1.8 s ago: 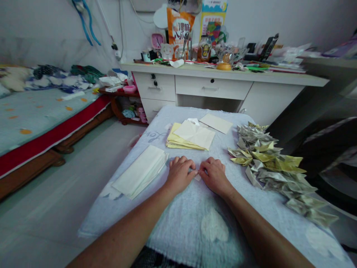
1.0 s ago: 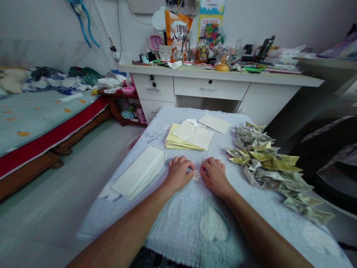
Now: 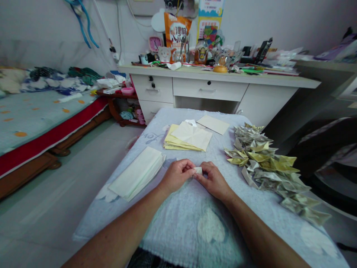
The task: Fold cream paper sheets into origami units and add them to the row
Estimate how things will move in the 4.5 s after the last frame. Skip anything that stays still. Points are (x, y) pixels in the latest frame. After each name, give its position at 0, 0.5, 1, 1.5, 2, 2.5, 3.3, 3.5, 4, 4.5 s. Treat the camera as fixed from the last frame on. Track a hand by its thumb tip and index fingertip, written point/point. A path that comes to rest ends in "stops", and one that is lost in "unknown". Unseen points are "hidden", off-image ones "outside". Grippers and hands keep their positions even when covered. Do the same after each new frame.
small folded cream origami unit: (197, 171) (196, 173) (197, 169) (196, 172) (196, 179) (196, 179) (196, 179) (196, 178) (195, 177) (194, 175)
left hand: (196, 171)/(195, 171) (196, 171)/(194, 172) (197, 172)/(192, 169) (194, 174)/(196, 173) (191, 179)/(194, 181) (194, 180)/(192, 184) (195, 180)/(194, 184) (193, 180)/(193, 183) (194, 177)/(192, 180) (193, 175)/(190, 177)
right hand: (192, 173)/(197, 178) (197, 169)/(198, 176) (194, 172)/(196, 172) (201, 175)/(197, 174) (201, 179)/(196, 179) (198, 181)/(195, 180) (198, 180)/(196, 181) (196, 179)/(195, 180) (197, 176)/(198, 178) (198, 173)/(198, 176)

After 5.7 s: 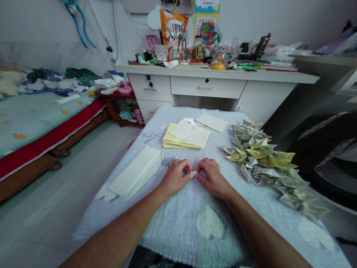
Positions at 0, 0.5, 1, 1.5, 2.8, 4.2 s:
small folded cream origami unit: (194, 173) (196, 171) (195, 171) (195, 172) (194, 172) (195, 163)
left hand: (193, 174)/(192, 173) (195, 173)/(193, 177) (193, 173)/(191, 176) (194, 174)/(191, 178) (191, 169)/(192, 172) (189, 159)/(185, 162)
right hand: (195, 175)/(196, 173) (195, 172)/(197, 177) (195, 172)/(199, 179) (194, 174)/(196, 180) (198, 171)/(197, 172) (196, 170)/(201, 155)

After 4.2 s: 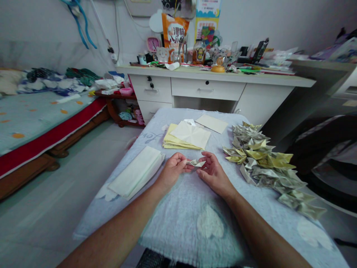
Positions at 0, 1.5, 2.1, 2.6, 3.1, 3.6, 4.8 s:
small folded cream origami unit: (195, 163) (194, 167) (194, 166) (197, 166) (196, 171) (197, 171) (197, 174)
left hand: (189, 159)/(186, 162) (192, 163)/(190, 166) (189, 159)/(191, 165) (195, 163)/(193, 167) (199, 171)/(195, 168) (197, 174)/(197, 166) (197, 176)/(193, 176)
right hand: (197, 170)/(201, 156) (195, 169)/(194, 170) (196, 168)/(194, 167) (198, 167)/(198, 166) (198, 168)/(200, 160) (197, 170)/(200, 172) (195, 171)/(199, 173)

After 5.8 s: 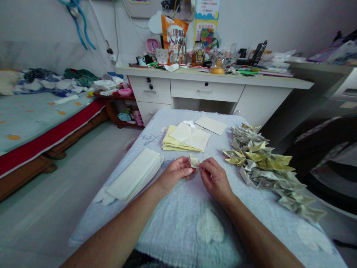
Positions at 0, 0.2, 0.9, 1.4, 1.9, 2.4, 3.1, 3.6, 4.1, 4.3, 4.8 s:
small folded cream origami unit: (194, 162) (201, 160) (226, 164) (228, 164) hidden hidden hidden hidden hidden hidden hidden
right hand: (201, 170)/(196, 169) (208, 166)/(204, 167) (237, 163)/(232, 164) (238, 159)/(231, 158) (209, 171)/(206, 167) (202, 143)/(208, 137) (205, 140)/(204, 143) (199, 150)/(202, 138) (199, 156)/(196, 146) (202, 154)/(196, 147) (202, 152)/(197, 150)

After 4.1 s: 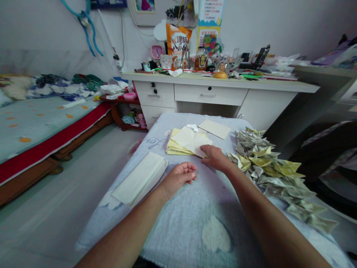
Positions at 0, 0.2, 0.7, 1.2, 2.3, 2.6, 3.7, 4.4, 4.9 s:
creased cream paper sheet: (192, 141) (192, 141) (192, 141) (193, 144) (202, 176) (204, 178) (203, 172) (213, 171) (203, 159)
cream paper sheet: hidden hidden hidden hidden (203, 180) (205, 182) (202, 175) (198, 171) (204, 186)
yellow paper sheet: hidden hidden hidden (190, 147) (194, 145) (192, 144) (176, 141) stops
left hand: (196, 174)/(196, 170) (197, 175)/(197, 170) (197, 176)/(197, 171) (195, 174)/(188, 155) (197, 189)/(204, 185) (194, 188)/(203, 187) (197, 175)/(201, 179) (194, 172)/(200, 179) (195, 193)/(200, 191)
right hand: (203, 160)/(199, 150) (206, 158)/(200, 151) (205, 156)/(201, 154) (209, 153)/(206, 153) (211, 158)/(207, 161) (209, 151)/(207, 153) (219, 181)/(224, 178) (234, 172)/(243, 175) unknown

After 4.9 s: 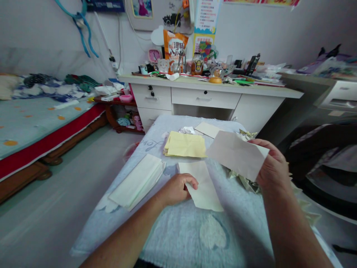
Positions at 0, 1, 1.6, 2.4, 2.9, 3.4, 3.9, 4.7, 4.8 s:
creased cream paper sheet: (200, 160) (187, 144) (189, 142) stops
cream paper sheet: (201, 186) (201, 188) (201, 187) (199, 176) stops
left hand: (192, 194)/(198, 191) (192, 197)/(199, 194) (190, 195)/(195, 192) (190, 182)/(195, 183) (193, 191)/(191, 191) (189, 182)/(189, 165) (189, 179)/(191, 175) stops

